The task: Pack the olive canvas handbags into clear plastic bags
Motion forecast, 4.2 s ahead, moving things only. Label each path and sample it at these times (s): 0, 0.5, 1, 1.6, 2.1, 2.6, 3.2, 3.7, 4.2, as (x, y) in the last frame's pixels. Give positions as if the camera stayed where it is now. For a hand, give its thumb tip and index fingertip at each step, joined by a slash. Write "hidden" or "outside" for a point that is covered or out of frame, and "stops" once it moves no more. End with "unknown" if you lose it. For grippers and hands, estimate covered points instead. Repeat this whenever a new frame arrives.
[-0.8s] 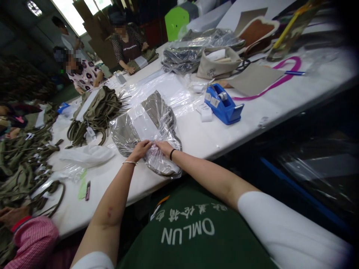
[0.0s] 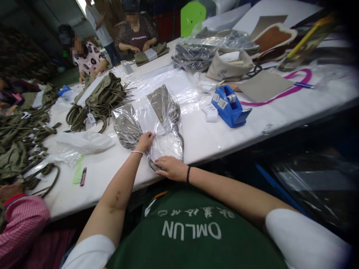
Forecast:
olive handbag in clear plastic bag: (149, 124) (143, 128) (146, 125) (147, 124) (146, 126) (146, 127) (146, 125) (147, 125) (138, 142)
left hand: (155, 136)/(153, 140) (156, 136)/(154, 141) (156, 136)/(154, 140) (156, 136)/(154, 140) (156, 137)/(154, 140) (157, 139)/(155, 141) (158, 140)/(156, 142) (156, 139)/(155, 143) (132, 159)/(131, 161)
right hand: (157, 173)/(156, 168) (250, 104)/(245, 105) (255, 116)/(249, 120) (253, 121)/(262, 112) (162, 142)/(162, 128) (166, 137)/(168, 133) (165, 138)/(166, 134) (176, 140)/(179, 137) (146, 190)/(147, 187)

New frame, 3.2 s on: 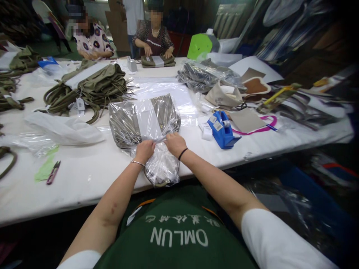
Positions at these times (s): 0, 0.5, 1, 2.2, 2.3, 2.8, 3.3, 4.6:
olive handbag in clear plastic bag: (147, 127) (148, 127) (135, 143) (139, 149) (138, 148) (138, 150) (138, 149) (140, 147)
left hand: (155, 144)/(152, 146) (154, 144)/(152, 147) (125, 160)/(122, 162) (179, 156)/(183, 148) (180, 157)/(183, 149) (185, 159)/(187, 152) stops
right hand: (164, 145)/(165, 140) (175, 148)/(177, 146) (139, 197)/(138, 194) (187, 147)/(186, 146) (187, 145)/(186, 147) (190, 151)/(190, 154) (239, 128)/(233, 131) (191, 156)/(194, 154)

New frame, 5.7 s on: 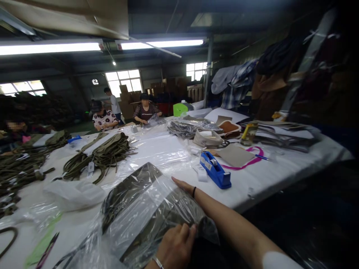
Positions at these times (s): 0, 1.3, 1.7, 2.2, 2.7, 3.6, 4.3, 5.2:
olive handbag in clear plastic bag: (149, 217) (146, 195) (138, 197) (137, 197) (137, 199) (136, 202) (136, 200) (136, 203)
left hand: (189, 238)/(195, 226) (141, 224)/(147, 209) (143, 239)/(155, 222) (174, 240)/(170, 218) (169, 214)/(167, 213) (177, 255)/(171, 227) (173, 239)/(177, 226) (176, 246)/(183, 236)
right hand: (167, 180)/(169, 188) (178, 198)/(172, 199) (178, 210)/(174, 212) (168, 213)/(175, 220) (176, 207)/(177, 204) (165, 215)/(167, 218) (177, 203)/(179, 209) (232, 180)/(232, 182)

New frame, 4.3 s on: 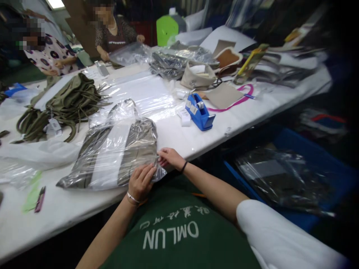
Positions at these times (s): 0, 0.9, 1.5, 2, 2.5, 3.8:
olive handbag in clear plastic bag: (111, 153) (112, 156) (113, 153) (109, 154) (120, 147) (257, 131)
left hand: (153, 176)/(157, 168) (156, 179)/(163, 172) (157, 180)/(161, 174) (149, 168)/(154, 159) (149, 168)/(152, 159) (167, 129)/(163, 114)
right hand: (158, 149)/(160, 153) (216, 121)/(215, 122) (152, 169)/(160, 167) (158, 160)/(155, 157) (145, 159)/(149, 160) outside

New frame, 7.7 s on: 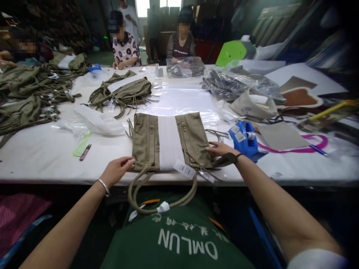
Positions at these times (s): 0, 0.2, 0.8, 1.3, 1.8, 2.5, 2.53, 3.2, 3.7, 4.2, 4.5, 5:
olive canvas handbag with white paper band: (170, 142) (171, 141) (172, 147) (172, 145) (172, 145) (173, 142) (173, 142) (175, 149) (173, 143) (177, 149) (175, 148) (172, 146)
left hand: (134, 160)/(134, 158) (136, 136)/(134, 135) (146, 135)/(145, 134) (139, 131)/(139, 135) (141, 128)/(140, 126) (148, 131)/(150, 130) (148, 131)/(150, 130) unknown

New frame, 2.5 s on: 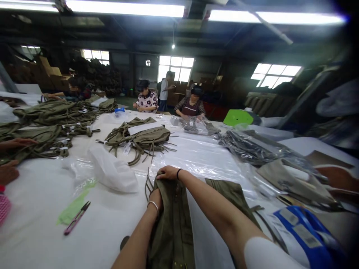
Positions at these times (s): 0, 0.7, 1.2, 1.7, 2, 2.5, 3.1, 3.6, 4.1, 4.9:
olive canvas handbag with white paper band: (202, 224) (206, 239) (204, 230) (206, 236) (204, 235) (201, 232) (191, 230) (187, 226) (193, 225) (214, 233)
right hand: (157, 180)/(160, 178) (156, 176)/(161, 179) (154, 173)/(161, 178) (154, 173)/(159, 177) (156, 171)/(159, 175) (228, 180)/(226, 177) (236, 196)/(238, 195) (229, 189)/(229, 189) (255, 222)/(245, 209) (257, 241)/(250, 226)

